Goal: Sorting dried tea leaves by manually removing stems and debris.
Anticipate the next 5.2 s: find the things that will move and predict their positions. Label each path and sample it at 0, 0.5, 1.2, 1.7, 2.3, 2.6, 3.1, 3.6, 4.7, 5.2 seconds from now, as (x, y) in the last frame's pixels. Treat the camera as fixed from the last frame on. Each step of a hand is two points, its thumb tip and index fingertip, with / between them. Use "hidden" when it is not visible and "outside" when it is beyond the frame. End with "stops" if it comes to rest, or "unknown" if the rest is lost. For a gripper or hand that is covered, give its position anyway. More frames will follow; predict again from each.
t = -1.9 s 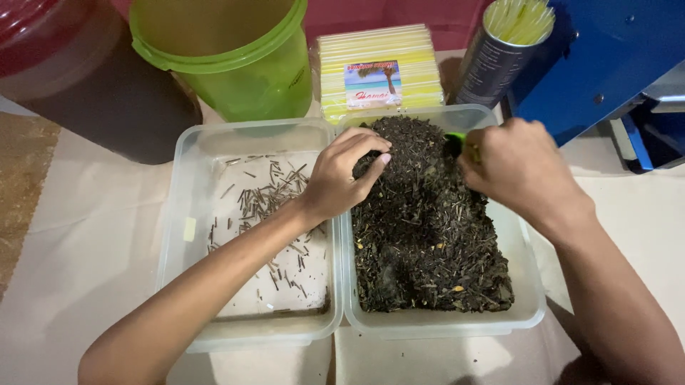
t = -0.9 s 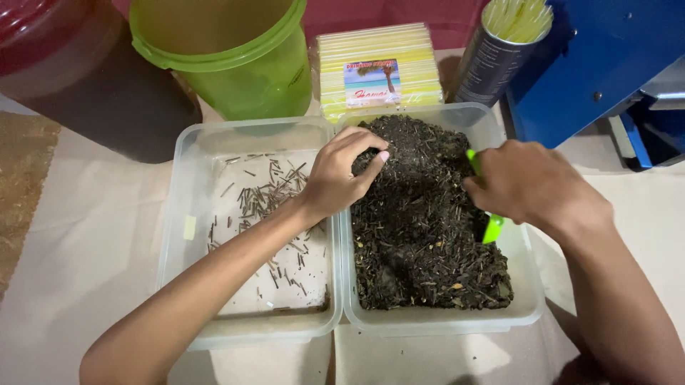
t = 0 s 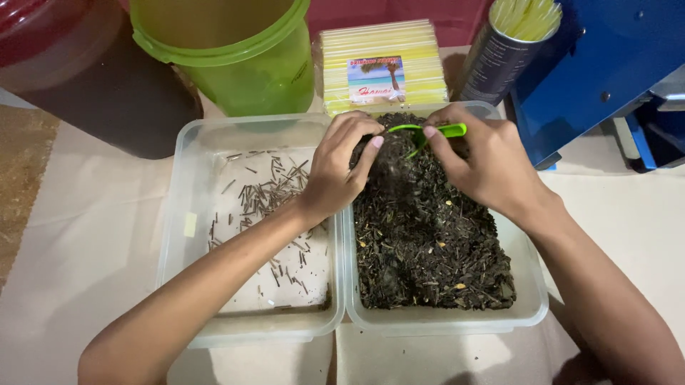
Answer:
green plastic spoon: (424, 132) (483, 134) (455, 145) (425, 132) (457, 123) (446, 124) (423, 133) (467, 124) (489, 114) (489, 114)
left hand: (378, 138)/(384, 135) (383, 144)/(382, 144) (383, 141)/(382, 145) (379, 143)/(376, 147) (384, 149)/(382, 151) (379, 147)/(380, 150) (378, 146)/(376, 151) (380, 151)/(381, 152) (385, 150)/(383, 156) (386, 149)/(382, 156)
right hand: (433, 134)/(429, 124) (487, 127)/(507, 119) (453, 140)/(466, 142) (430, 134)/(427, 125) (459, 128)/(467, 123) (454, 127)/(453, 121) (434, 140)/(428, 133) (482, 109)/(480, 66) (435, 156)/(428, 150) (435, 146)/(419, 136)

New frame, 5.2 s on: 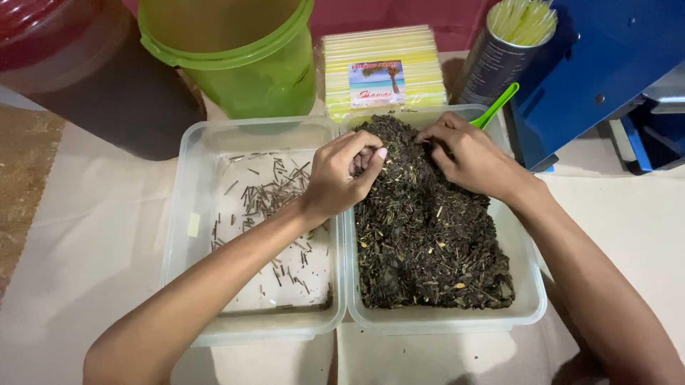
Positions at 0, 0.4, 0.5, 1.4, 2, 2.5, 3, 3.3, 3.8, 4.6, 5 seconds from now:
left hand: (387, 151)/(383, 157) (389, 149)/(390, 154) (392, 150)/(391, 151) (393, 151)/(400, 150) (398, 154)/(401, 151) (395, 150)/(397, 150) (395, 157)/(393, 157) stops
right hand: (435, 148)/(419, 139) (433, 145)/(428, 141) (435, 137)/(428, 132) (403, 163)/(398, 158) (413, 158)/(412, 143) (408, 161)/(401, 138) (406, 159)/(398, 154) (407, 160)/(401, 153) (408, 159)/(403, 156) (407, 157)/(401, 153) (406, 158)/(399, 151)

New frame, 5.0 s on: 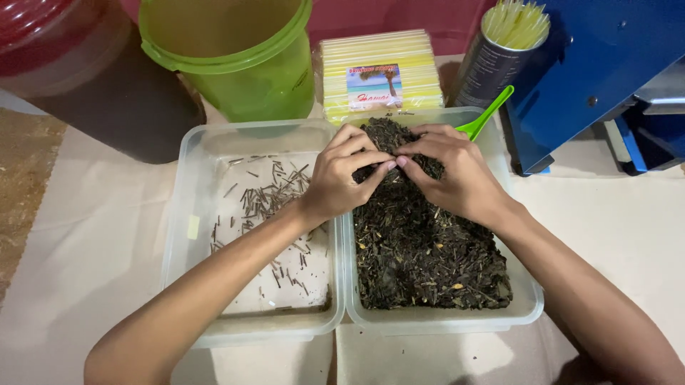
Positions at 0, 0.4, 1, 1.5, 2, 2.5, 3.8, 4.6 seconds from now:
green plastic spoon: (481, 120) (481, 120) (481, 120) (481, 120) (481, 120) (481, 120) (456, 134) (467, 113)
small dried tea stem: (396, 158) (397, 159) (397, 158) (396, 157) (400, 155) (305, 172) hidden hidden
left hand: (389, 162)/(389, 162) (392, 160)/(391, 160) (391, 159)/(395, 159) (392, 158)/(395, 156) (389, 158)/(394, 153) (299, 177)/(313, 165) (364, 144)/(384, 128) (349, 146)/(359, 144)
right hand: (402, 160)/(396, 153) (402, 160)/(398, 153) (404, 159)/(401, 154) (402, 162)/(398, 150) (409, 163)/(401, 153) (308, 184)/(304, 175) (474, 152)/(462, 128) (384, 163)/(388, 160)

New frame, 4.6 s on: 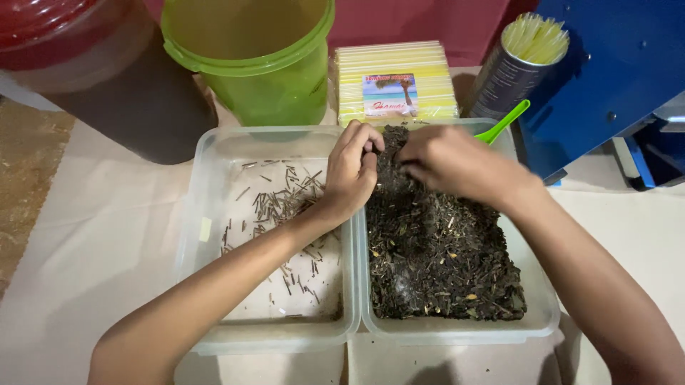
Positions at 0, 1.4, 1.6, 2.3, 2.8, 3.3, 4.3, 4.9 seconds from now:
left hand: (370, 153)/(381, 151) (398, 153)/(401, 150) (381, 141)/(382, 148) (380, 136)/(381, 147) (378, 137)/(379, 147) (372, 136)/(371, 146) (368, 137)/(376, 142) (350, 132)/(357, 134)
right hand: (405, 171)/(408, 168) (413, 160)/(407, 152) (407, 159)/(399, 144) (419, 143)/(413, 141) (404, 157)/(401, 154) (383, 255)/(363, 166) (420, 133)/(417, 126) (375, 180)/(365, 160)

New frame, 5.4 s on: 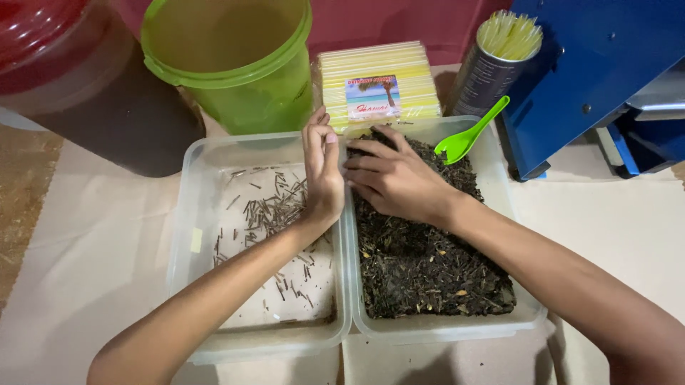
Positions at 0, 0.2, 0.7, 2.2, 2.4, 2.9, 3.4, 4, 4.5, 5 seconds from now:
left hand: (328, 134)/(338, 138) (345, 139)/(352, 146) (361, 135)/(363, 146) (381, 152)/(380, 149) (383, 155)/(381, 150) (385, 156)/(383, 153) (385, 157)/(383, 154) (364, 143)/(366, 141) stops
right hand: (355, 187)/(348, 178) (378, 160)/(375, 156) (404, 157)/(397, 151) (399, 152)/(393, 150) (403, 150)/(397, 147) (401, 152)/(396, 156) (402, 155)/(395, 157) (408, 152)/(405, 142) (391, 162)/(384, 151) (388, 167)/(387, 163)

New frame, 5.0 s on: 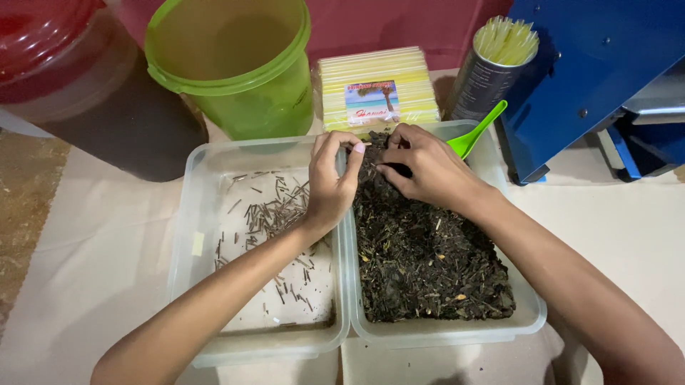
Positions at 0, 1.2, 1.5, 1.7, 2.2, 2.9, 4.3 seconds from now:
left hand: (361, 146)/(362, 147) (374, 157)/(375, 154) (374, 156)/(374, 154) (374, 156)/(374, 154) (373, 157)/(374, 155) (374, 156)/(375, 155) (379, 161)/(380, 155)
right hand: (384, 171)/(384, 166) (403, 150)/(394, 144) (401, 166)/(395, 159) (402, 164)/(397, 155) (400, 167)/(397, 160) (397, 151)/(394, 148) (394, 161)/(389, 155)

